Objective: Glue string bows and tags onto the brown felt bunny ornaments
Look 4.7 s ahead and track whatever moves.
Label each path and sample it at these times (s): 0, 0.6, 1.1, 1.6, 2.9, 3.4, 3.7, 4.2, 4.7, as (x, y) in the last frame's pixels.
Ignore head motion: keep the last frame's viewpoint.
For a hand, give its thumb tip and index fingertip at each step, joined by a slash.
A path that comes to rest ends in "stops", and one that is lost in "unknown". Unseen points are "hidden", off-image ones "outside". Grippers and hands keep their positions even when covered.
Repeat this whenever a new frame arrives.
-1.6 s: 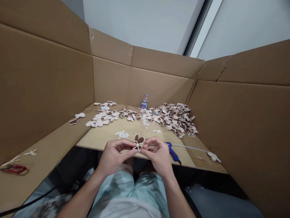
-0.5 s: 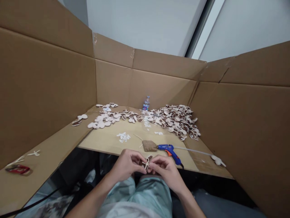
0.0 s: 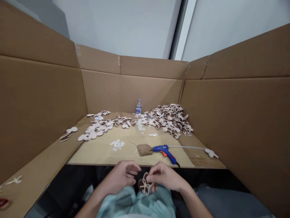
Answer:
brown felt bunny ornament: hidden hidden (92, 134) (98, 136) (131, 153) (131, 154) (131, 154) (131, 154) (125, 149)
blue hot glue gun: (164, 151) (165, 150) (166, 146) (166, 142) (156, 151) (156, 151) (156, 151) (157, 150) (163, 146)
left hand: (137, 181)/(141, 172) (96, 141)/(98, 141) (95, 137)/(93, 134) (105, 137)/(101, 135) (134, 155)/(131, 147) (133, 156)/(131, 147) (133, 156)/(131, 147) (133, 156)/(131, 147) (128, 150)/(125, 143)
right hand: (147, 177)/(148, 181) (169, 155)/(170, 152) (169, 152)/(169, 150) (170, 149)/(169, 142) (157, 159)/(160, 149) (159, 159)/(161, 151) (160, 160)/(161, 150) (161, 159)/(162, 149) (163, 150)/(166, 147)

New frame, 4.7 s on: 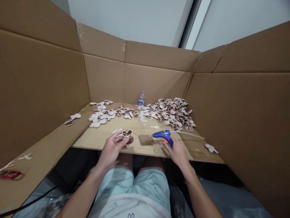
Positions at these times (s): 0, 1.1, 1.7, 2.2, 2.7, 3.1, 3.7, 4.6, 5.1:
brown felt bunny ornament: (127, 137) (114, 130) (114, 130) (115, 131) (114, 130) (115, 129) (121, 131) (122, 133) (124, 133)
blue hot glue gun: (164, 136) (164, 143) stops
left hand: (130, 138)/(127, 131) (114, 130)/(109, 129) (113, 131)/(109, 130) (114, 131)/(111, 131) (113, 131)/(110, 130) (115, 132)/(116, 131) (120, 136)/(122, 135) (122, 137)/(123, 136) (125, 140)/(124, 138)
right hand: (164, 141)/(166, 138) (121, 138)/(120, 137) (120, 137)/(120, 134) (120, 137)/(119, 134) (122, 136)/(122, 137) (128, 133)/(126, 133) (127, 137)/(127, 137) (126, 138)/(128, 137) (127, 140)/(130, 139)

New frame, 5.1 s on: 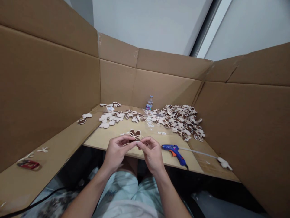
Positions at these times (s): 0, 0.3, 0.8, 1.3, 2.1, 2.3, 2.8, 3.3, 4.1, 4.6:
brown felt bunny ornament: (135, 136) (137, 137) (140, 140) (140, 140) (140, 138) (140, 139) (143, 144) hidden hidden hidden
left hand: (137, 143)/(135, 140) (137, 143)/(137, 141) (137, 146)/(141, 143) (135, 143)/(140, 142) (135, 144)/(140, 143) (134, 144)/(139, 145) (124, 134)/(122, 135) (116, 132)/(115, 137) (105, 135)/(105, 137) (105, 137)/(106, 139)
right hand: (139, 143)/(141, 143) (141, 143)/(142, 141) (139, 147)/(145, 142) (146, 143)/(145, 137) (139, 145)/(143, 140) (138, 146)/(142, 142) (143, 148)/(144, 144) (181, 130)/(186, 121) (147, 144)/(146, 140) (113, 124)/(114, 121)

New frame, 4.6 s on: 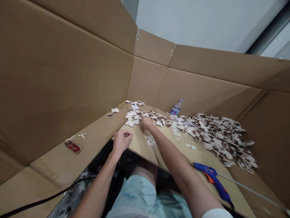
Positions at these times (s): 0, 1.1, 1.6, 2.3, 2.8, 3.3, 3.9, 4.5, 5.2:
brown felt bunny ornament: (141, 119) (168, 147) (174, 151) (170, 147) (171, 148) (177, 154) (177, 154) (177, 154) (173, 150)
blue hot glue gun: (210, 175) (210, 175) (208, 169) (207, 165) (215, 161) (215, 168) (217, 170) (225, 172) (215, 163)
left hand: (132, 135)/(132, 136) (168, 151)/(168, 149) (177, 162)/(176, 153) (175, 158)/(170, 147) (175, 158)/(171, 148) (182, 166)/(178, 153) (183, 168)/(179, 155) (183, 168)/(179, 155) (178, 161)/(174, 149)
right hand: (138, 122)/(139, 118) (170, 139)/(170, 138) (208, 177)/(213, 172) (209, 173)/(212, 166) (210, 169)/(211, 163) (208, 179)/(208, 167) (210, 181)/(208, 169) (217, 183)/(216, 171) (208, 170)/(210, 164)

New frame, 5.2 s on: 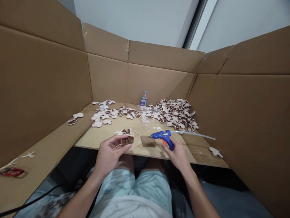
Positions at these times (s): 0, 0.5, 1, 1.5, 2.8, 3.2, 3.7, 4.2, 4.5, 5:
brown felt bunny ornament: (127, 137) (116, 130) (111, 129) (112, 131) (128, 139) (129, 141) (132, 143) (133, 144) (134, 152) (139, 159)
blue hot glue gun: (164, 137) (164, 142) (166, 144) stops
small white tag: hidden hidden hidden (123, 150) (135, 146) (133, 147) (133, 152) (134, 152) (137, 158) (140, 167)
left hand: (131, 145)/(129, 137) (120, 136)/(117, 127) (116, 136)/(113, 126) (117, 138)/(115, 128) (128, 149)/(129, 142) (128, 150)/(129, 145) (130, 152)/(131, 148) (133, 152)/(132, 146) (139, 163)/(131, 156) (139, 160)/(139, 153)
right hand: (163, 144)/(166, 139) (162, 143)/(164, 140) (123, 147)/(125, 140) (124, 154)/(122, 153) (139, 150)/(135, 149) (138, 150)/(134, 150) (134, 153)/(137, 145) (138, 151)/(138, 136) (137, 155)/(134, 150) (143, 160)/(142, 162)

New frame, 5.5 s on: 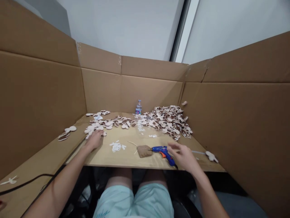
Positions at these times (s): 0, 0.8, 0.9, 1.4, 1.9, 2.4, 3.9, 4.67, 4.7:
brown felt bunny ornament: (102, 133) (126, 144) (128, 146) (133, 152) (132, 152) (132, 153) (113, 142) (100, 143) (101, 143)
blue hot glue gun: (162, 151) (164, 146) (164, 144) (164, 145) (159, 150) (160, 150) (159, 152) (158, 155) (158, 155)
left hand: (105, 136)/(105, 134) (125, 145)/(122, 140) (127, 148)/(123, 144) (134, 159)/(133, 153) (135, 163)/(134, 156) (134, 164)/(133, 157) (112, 146)/(113, 141) (101, 144)/(105, 140) (102, 144)/(106, 141)
right hand: (168, 148)/(167, 142) (170, 153)/(168, 152) (170, 152)/(168, 149) (165, 157)/(167, 143) (160, 162)/(162, 149) (162, 162)/(163, 150) (157, 153)/(157, 150) (127, 167)/(124, 167) (127, 166)/(125, 167)

